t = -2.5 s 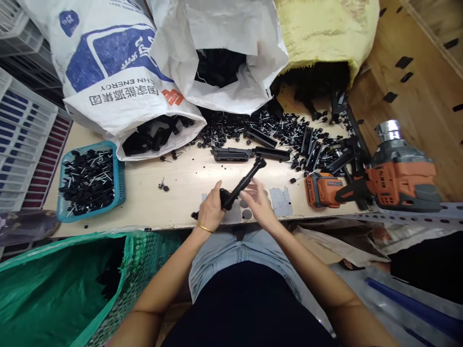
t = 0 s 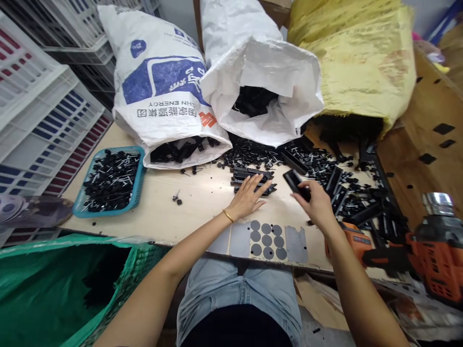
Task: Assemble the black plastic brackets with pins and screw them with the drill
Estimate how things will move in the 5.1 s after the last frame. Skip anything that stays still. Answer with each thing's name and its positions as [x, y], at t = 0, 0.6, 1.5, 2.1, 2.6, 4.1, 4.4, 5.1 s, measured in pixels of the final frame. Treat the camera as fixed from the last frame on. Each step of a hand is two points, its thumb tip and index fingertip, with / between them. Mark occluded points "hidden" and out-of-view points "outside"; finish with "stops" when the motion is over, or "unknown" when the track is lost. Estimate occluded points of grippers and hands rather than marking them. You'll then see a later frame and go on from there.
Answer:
black plastic channel bar: [296, 185] [263, 219] [253, 225] [252, 226] [252, 224] [253, 224] [253, 225] [245, 225]
black ball-end arm: hidden hidden [241, 221] [242, 222] [244, 219] [244, 220] [245, 220] [228, 217]
left hand: [263, 199]/[268, 180] [183, 159]/[179, 152] [245, 220]/[244, 213] [244, 220]/[243, 211] [246, 218]/[245, 211] [247, 218]/[249, 213] [246, 218]/[250, 212] [231, 216]/[235, 209]
right hand: [290, 193]/[294, 186] [261, 224]/[265, 212] [251, 231]/[249, 213] [250, 232]/[247, 213] [251, 231]/[248, 212] [252, 231]/[249, 211] [253, 232]/[250, 211] [338, 137]/[346, 131]

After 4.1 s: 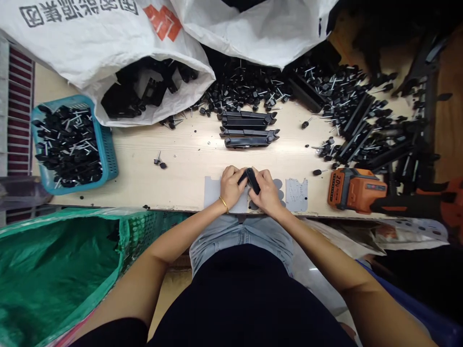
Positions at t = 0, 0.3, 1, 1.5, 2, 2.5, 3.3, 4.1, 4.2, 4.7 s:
black plastic channel bar: [253, 181] [254, 182] [244, 183] [242, 183] [238, 189] [248, 187] [252, 221] [209, 197] [211, 203] [257, 219]
black ball-end arm: [242, 178] [243, 178] [224, 177] [219, 176] [216, 190] [231, 218] [250, 266] [217, 238] [222, 245] [262, 260]
black forked arm: hidden hidden hidden [406, 76] [318, 257] [344, 245] [315, 268] [188, 197] [188, 206] [309, 220]
left hand: [246, 175]/[248, 170] [246, 175]/[249, 168] [228, 175]/[232, 167] [226, 173]/[228, 164] [283, 225]/[279, 217] [253, 189]/[250, 182] [257, 214]/[259, 204] [229, 197]/[228, 193] [230, 201]/[229, 195] [255, 215]/[255, 204]
right hand: [253, 188]/[249, 167] [254, 189]/[250, 167] [399, 30]/[421, 10] [404, 114]/[406, 110] [271, 220]/[270, 194] [298, 197]/[285, 186] [266, 203]/[252, 196] [231, 167]/[233, 188] [228, 172]/[226, 190] [269, 185]/[262, 202]

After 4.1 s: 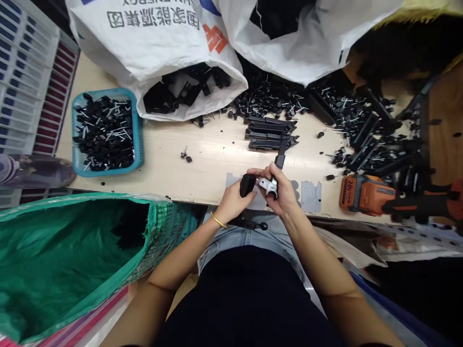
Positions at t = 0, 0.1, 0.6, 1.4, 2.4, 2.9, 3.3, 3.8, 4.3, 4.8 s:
black plastic channel bar: [246, 187] [249, 192] [289, 209] [287, 189] [275, 179] [266, 174] [266, 174] [264, 175] [262, 174] [267, 176]
black ball-end arm: [252, 225] [257, 231] [291, 249] [279, 224] [249, 194] [248, 187] stops
black forked arm: [279, 166] [285, 170] [370, 190] [336, 161] [316, 174] [307, 177] [307, 177] [303, 178] [301, 180] [306, 180]
metal pin with black knob: hidden hidden hidden hidden hidden hidden [302, 167] [284, 176] stops
metal pin with black knob: hidden hidden hidden hidden hidden hidden hidden [240, 164] [234, 164] [246, 175]
left hand: [256, 192]/[254, 188] [256, 195]/[255, 190] [278, 210]/[278, 200] [276, 199]/[277, 188] [268, 183]/[275, 174] [256, 143]/[264, 138] [243, 119]/[240, 122] [241, 161]/[239, 161] [239, 165]/[237, 163] [251, 174]/[249, 171]
right hand: [270, 161]/[266, 181] [268, 164]/[260, 182] [301, 180]/[291, 196] [301, 171]/[293, 184] [275, 188]/[273, 176] [318, 134]/[313, 132] [307, 163]/[308, 159] [286, 177]/[284, 175] [284, 176]/[282, 174] [282, 189]/[283, 173]

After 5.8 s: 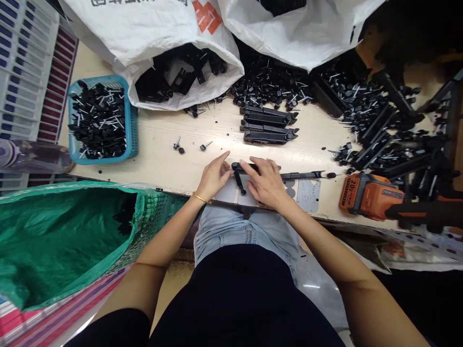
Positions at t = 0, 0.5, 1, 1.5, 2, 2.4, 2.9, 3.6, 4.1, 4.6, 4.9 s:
black plastic channel bar: [250, 169] [264, 169] [267, 190] [257, 200] [257, 199] [256, 199] [271, 178] [252, 199] [251, 225] [284, 197] [270, 162]
black ball-end arm: [239, 181] [244, 190] [271, 221] [260, 227] [261, 224] [263, 225] [235, 188] hidden hidden hidden hidden
black forked arm: [293, 176] [295, 173] [315, 153] [308, 156] [310, 151] [308, 154] [334, 161] [279, 208] [284, 237] [312, 188] hidden
left hand: [232, 173]/[232, 155] [253, 173]/[254, 169] [269, 201]/[265, 191] [259, 179]/[270, 191] [267, 176]/[274, 177] [271, 176]/[277, 177] [264, 188]/[269, 165] [256, 208]/[248, 196] [265, 244]/[265, 230] [294, 213]/[297, 181] [282, 175]/[288, 159]
right hand: [251, 180]/[244, 163] [284, 190]/[282, 189] [294, 150]/[282, 170] [280, 159]/[271, 177] [279, 156]/[272, 176] [280, 158]/[273, 177] [302, 158]/[290, 167] [281, 212]/[288, 208] [267, 254]/[282, 257] [282, 168]/[278, 164] [296, 124]/[296, 112]

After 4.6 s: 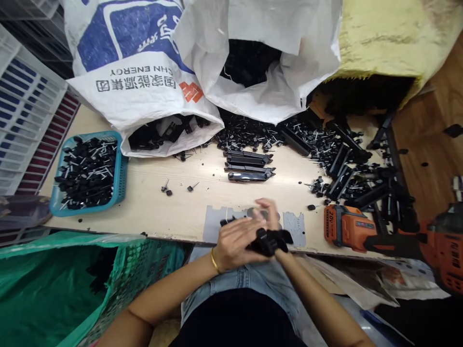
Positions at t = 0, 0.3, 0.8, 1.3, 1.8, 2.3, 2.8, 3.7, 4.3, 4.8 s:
black folding bracket assembly: [249, 176] [249, 176] [246, 165] stops
black plastic channel bar: [260, 241] [251, 197] [245, 178] stops
black plastic channel bar: [294, 140] [294, 140] [294, 140] [293, 136] [273, 202] [266, 221] [252, 215] stops
left hand: [272, 256]/[270, 225] [263, 209]/[267, 193] [263, 184]/[258, 157] [223, 153]/[216, 134] [182, 130]/[175, 123] [237, 212]/[237, 202] [242, 209]/[240, 200] [240, 212]/[240, 203] [240, 206]/[241, 200] [237, 206]/[237, 198]
right hand: [259, 206]/[256, 201] [267, 165]/[267, 154] [260, 148]/[255, 146] [297, 144]/[305, 134] [276, 209]/[275, 206] [279, 217]/[271, 205] [251, 221]/[250, 202] [247, 222]/[247, 200] stops

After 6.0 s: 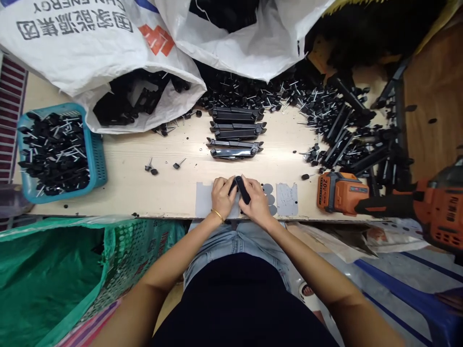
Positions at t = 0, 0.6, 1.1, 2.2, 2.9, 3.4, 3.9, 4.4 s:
black plastic channel bar: [243, 190] [243, 188] [243, 190] [238, 178] [244, 200] [243, 211] [245, 212] [240, 194]
black ball-end arm: [232, 186] [233, 187] [232, 185] [224, 204] [254, 233] [247, 246] [252, 252] [229, 224]
black forked arm: hidden hidden hidden [332, 117] [273, 169] [262, 178] [272, 183] [273, 180]
left hand: [234, 182]/[235, 175] [237, 184]/[238, 176] [235, 183]/[238, 176] [231, 181]/[233, 178] [249, 205]/[247, 191] [243, 219]/[245, 200] [242, 223]/[244, 204] [233, 201]/[241, 190]
right hand: [242, 197]/[239, 173] [242, 196]/[240, 172] [244, 197]/[239, 172] [310, 128]/[315, 132] [254, 177]/[259, 186] [247, 183]/[249, 192] [253, 184]/[256, 197] [254, 183]/[254, 191]

